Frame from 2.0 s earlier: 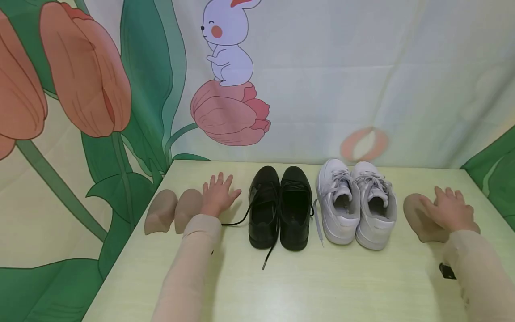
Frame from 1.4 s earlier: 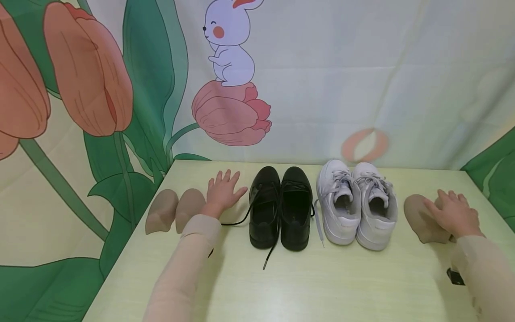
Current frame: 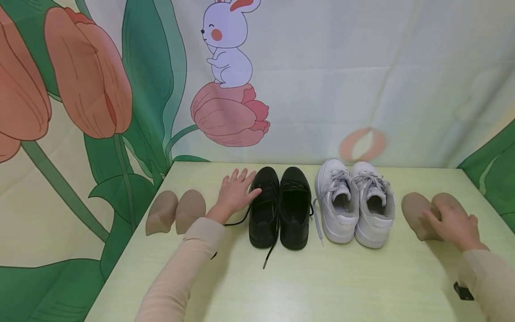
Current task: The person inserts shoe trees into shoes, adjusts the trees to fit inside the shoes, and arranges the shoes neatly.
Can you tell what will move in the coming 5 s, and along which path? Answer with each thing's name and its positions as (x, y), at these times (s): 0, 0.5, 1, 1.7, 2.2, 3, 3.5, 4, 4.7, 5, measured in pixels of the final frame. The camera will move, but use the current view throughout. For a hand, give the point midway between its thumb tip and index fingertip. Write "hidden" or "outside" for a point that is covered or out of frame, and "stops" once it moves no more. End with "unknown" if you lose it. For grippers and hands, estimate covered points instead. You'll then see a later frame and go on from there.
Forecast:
right hand: (402, 202) (402, 206) (400, 208) (398, 210) (400, 209) (399, 213) (399, 213) (398, 213) (404, 209) (403, 208)

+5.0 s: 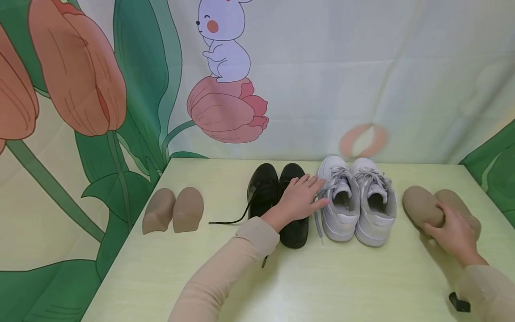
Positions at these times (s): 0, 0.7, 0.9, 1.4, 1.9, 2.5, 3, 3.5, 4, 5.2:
brown cardboard shoe tree: (422, 207) (420, 201) (419, 199) (417, 195) (414, 190) (411, 188) (412, 186) (414, 183) hidden (400, 185)
left hand: (314, 187) (321, 188) (322, 188) (325, 189) (325, 187) (325, 184) (326, 183) (326, 183) (326, 181) (327, 178)
right hand: (404, 206) (401, 201) (401, 199) (399, 196) (396, 192) (394, 190) (396, 188) (399, 187) unknown

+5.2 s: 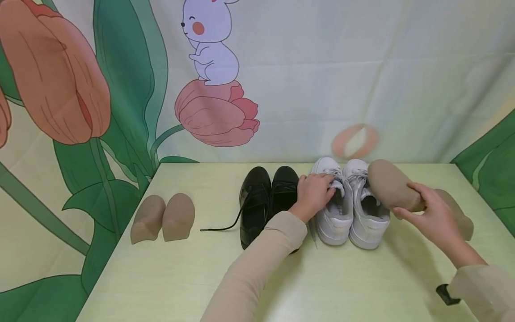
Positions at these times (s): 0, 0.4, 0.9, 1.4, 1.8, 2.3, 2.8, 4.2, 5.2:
brown cardboard shoe tree: (393, 186) (388, 187) (384, 189) (383, 190) (375, 195) (371, 199) (364, 207) (356, 208) (353, 208)
right hand: (379, 191) (374, 192) (372, 195) (371, 196) (366, 199) (362, 202) (356, 207) (348, 205) (345, 202)

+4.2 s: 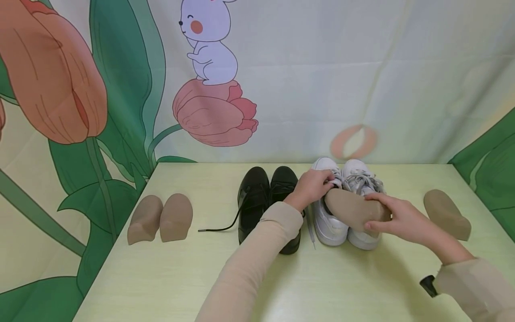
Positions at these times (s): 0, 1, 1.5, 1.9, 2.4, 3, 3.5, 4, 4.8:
brown cardboard shoe tree: (354, 208) (351, 208) (349, 207) (343, 205) (345, 206) (344, 204) (342, 203) stops
right hand: (346, 205) (343, 202) (342, 201) (337, 199) (336, 197) (335, 193) (331, 194) (328, 189) (326, 189)

